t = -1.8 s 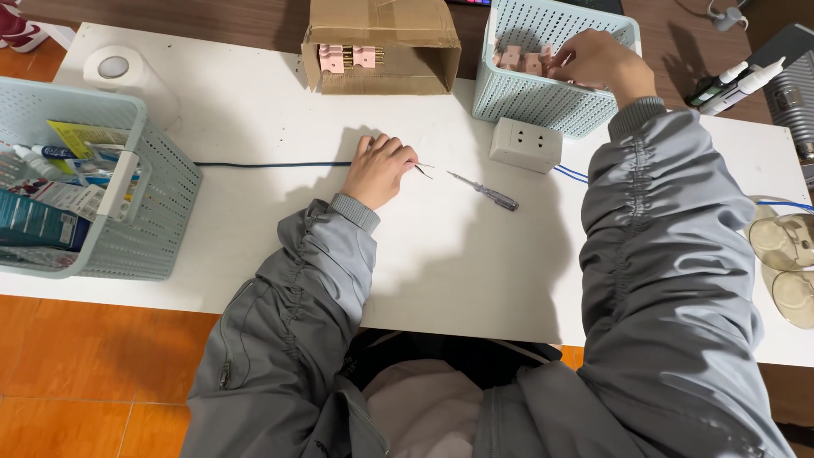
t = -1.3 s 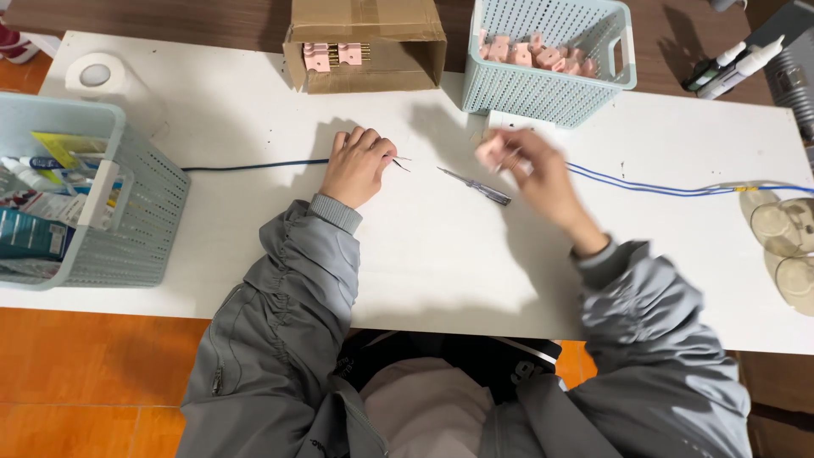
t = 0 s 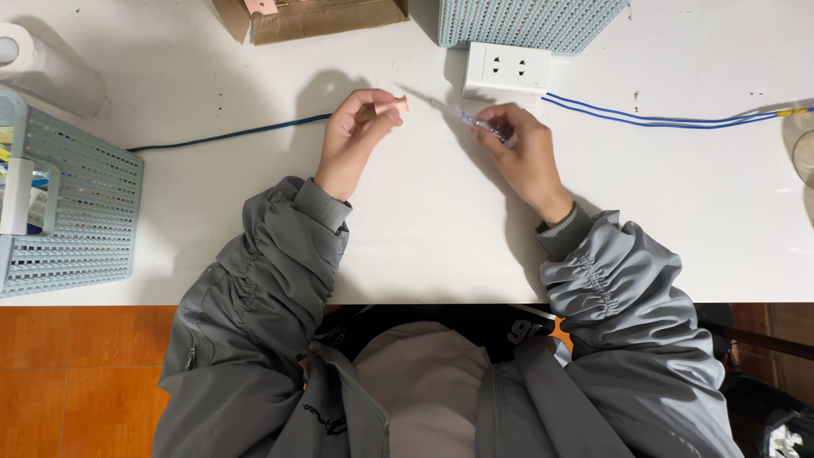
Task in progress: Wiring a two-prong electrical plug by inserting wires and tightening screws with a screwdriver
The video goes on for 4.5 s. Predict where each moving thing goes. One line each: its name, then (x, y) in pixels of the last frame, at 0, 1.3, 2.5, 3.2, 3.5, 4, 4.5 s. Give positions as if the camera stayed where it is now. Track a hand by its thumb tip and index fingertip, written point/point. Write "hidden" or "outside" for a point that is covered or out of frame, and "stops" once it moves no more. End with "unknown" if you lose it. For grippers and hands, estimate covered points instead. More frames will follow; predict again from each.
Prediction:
pink two-prong plug body: (392, 108) (421, 173) (428, 162) (442, 165) (438, 168) (435, 173) (437, 176)
clear-handled screwdriver: (463, 116) (489, 130) (460, 141) (444, 153) stops
left hand: (395, 111)/(392, 97) (425, 170)/(428, 129) (437, 173)/(432, 156) (446, 179)/(445, 159) (447, 182)/(445, 160) (438, 185)/(436, 160) (435, 181)/(435, 160)
right hand: (473, 133)/(479, 119) (485, 136)/(505, 95) (464, 145)/(474, 111) (436, 153)/(450, 133) (442, 147)/(447, 137) (449, 156)/(451, 151) (458, 169)/(455, 138)

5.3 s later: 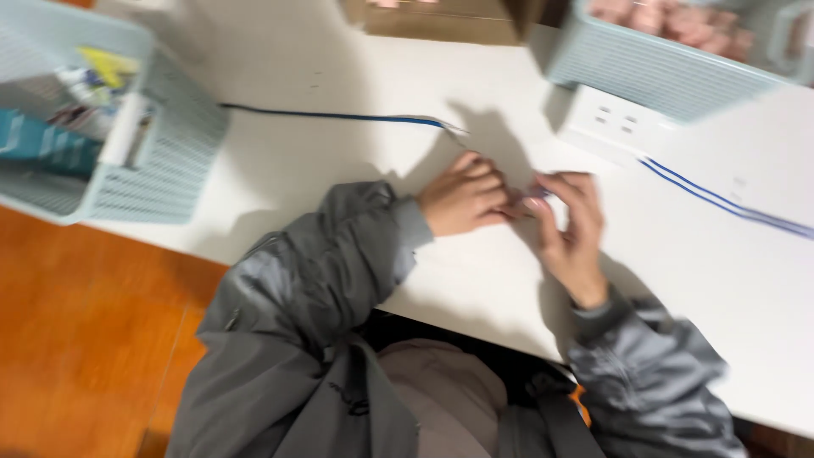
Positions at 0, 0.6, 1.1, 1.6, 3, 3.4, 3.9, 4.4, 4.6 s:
pink two-prong plug body: (515, 207) (512, 206) (509, 206) (511, 204) (484, 137) (491, 162) (507, 204) (504, 205) (500, 202)
clear-handled screwdriver: (538, 195) (544, 200) (544, 202) (552, 198) (542, 217) (558, 202) (539, 211) (582, 191) (582, 192)
pink plug cover: hidden hidden hidden hidden hidden hidden (507, 202) (539, 179) (545, 179)
brass plug prong: hidden hidden hidden hidden (503, 128) (509, 153) (516, 180) (521, 205) (520, 203)
left hand: (511, 228)/(502, 205) (508, 219)/(499, 201) (508, 221)/(512, 197) (506, 220)/(507, 197) (473, 120)/(485, 105) (489, 146)/(502, 132) (506, 188)/(515, 174) (509, 214)/(510, 184) (506, 216)/(505, 196)
right hand: (531, 197)/(543, 175) (539, 202)/(545, 177) (534, 204)/(544, 177) (549, 202)/(554, 171) (507, 202)/(499, 187) (524, 191)/(530, 168) (505, 222)/(516, 196) (543, 198)/(554, 176) (550, 198)/(559, 173)

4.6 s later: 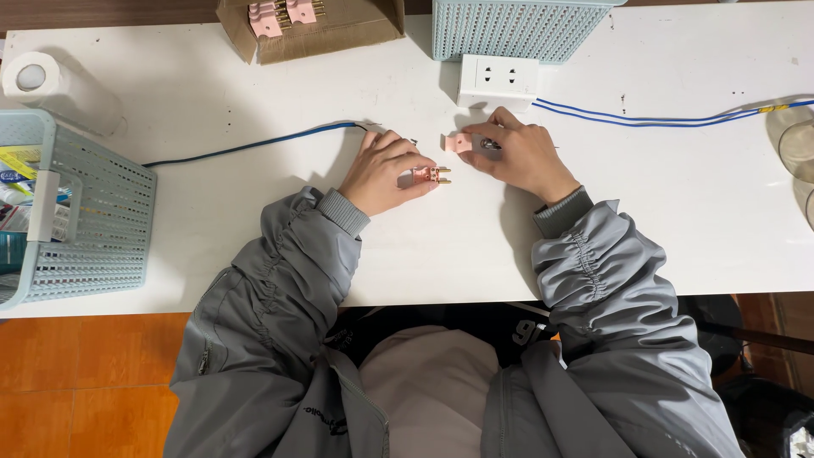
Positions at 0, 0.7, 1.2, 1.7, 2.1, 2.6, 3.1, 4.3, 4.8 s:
clear-handled screwdriver: (492, 144) (464, 134) (459, 136) (456, 141) (455, 147) (451, 152) (450, 153) (489, 106) (469, 111)
left hand: (435, 184)/(429, 168) (436, 178)/(429, 168) (437, 176)/(427, 169) (438, 185)/(428, 167) (440, 180)/(423, 168) (437, 180)/(426, 167) (436, 182)/(425, 168) (433, 147)/(429, 133) (363, 125)/(352, 126)
right hand: (467, 157)/(468, 133) (466, 138)/(461, 111) (465, 139)/(454, 117) (462, 145)/(453, 112) (451, 149)/(445, 123) (437, 162)/(436, 130) (448, 155)/(440, 123) (496, 111)/(496, 104) (466, 142)/(470, 119)

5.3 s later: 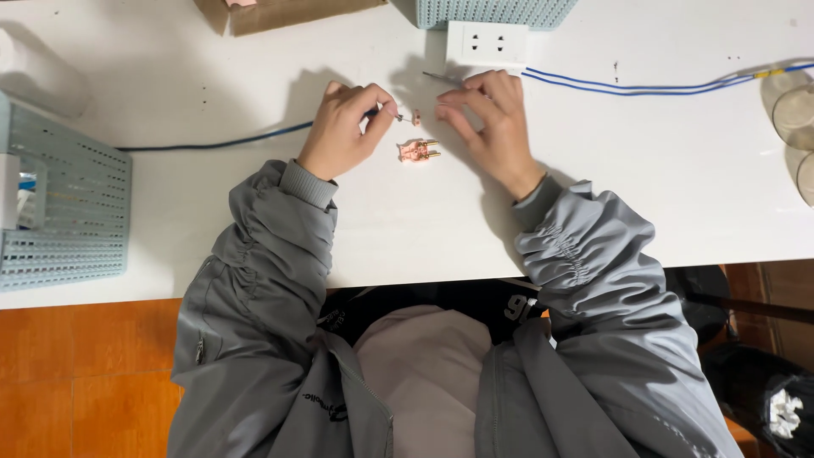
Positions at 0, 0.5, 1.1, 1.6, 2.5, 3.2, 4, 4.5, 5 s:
dark blue cable with stripped ends: (261, 137) (270, 146) stops
brass plug prong: (430, 142) (430, 142) (430, 142) (427, 141) (424, 127) (437, 117) (436, 122) (433, 126) (428, 134)
left hand: (392, 106)/(387, 117) (406, 123)/(402, 130) (414, 148)/(401, 130) (417, 151)/(411, 143) (417, 131)/(419, 132) (397, 117)/(393, 125) (406, 127)/(394, 138) (407, 129)/(396, 140) (409, 135)/(401, 148)
right hand: (439, 114)/(445, 99) (433, 118)/(432, 114) (440, 134)/(437, 126) (434, 146)/(432, 139) (424, 132)/(423, 126) (432, 122)/(434, 116) (432, 127)/(431, 121) (431, 130)/(428, 123) (420, 139)/(422, 131)

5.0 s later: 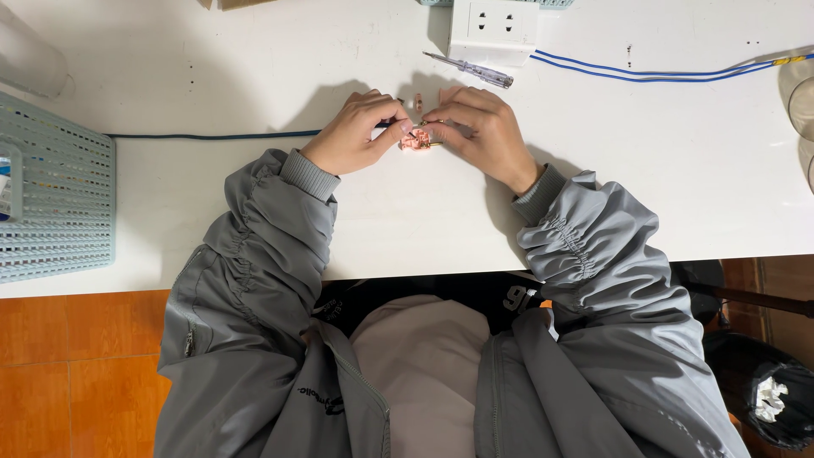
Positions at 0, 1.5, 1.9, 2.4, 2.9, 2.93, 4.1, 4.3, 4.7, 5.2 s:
left hand: (411, 123)/(402, 136) (403, 146)/(418, 122) (403, 147)/(407, 125) stops

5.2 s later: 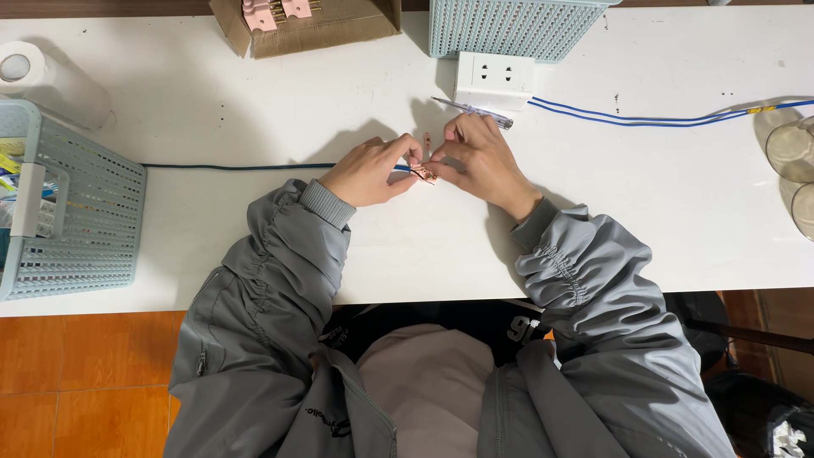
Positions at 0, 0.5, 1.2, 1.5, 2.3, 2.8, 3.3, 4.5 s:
left hand: (411, 180)/(414, 161) (411, 181)/(412, 161) (411, 181)/(414, 159) (412, 180)/(420, 153) (427, 169)/(420, 172) (433, 170)/(423, 166) (425, 157)/(421, 167) (425, 176)/(418, 173)
right hand: (428, 167)/(439, 160) (427, 166)/(439, 159) (427, 168)/(435, 160) (433, 175)/(434, 150) (439, 173)/(440, 167) (440, 167)/(440, 162) (440, 166)/(437, 158) (440, 179)/(440, 176)

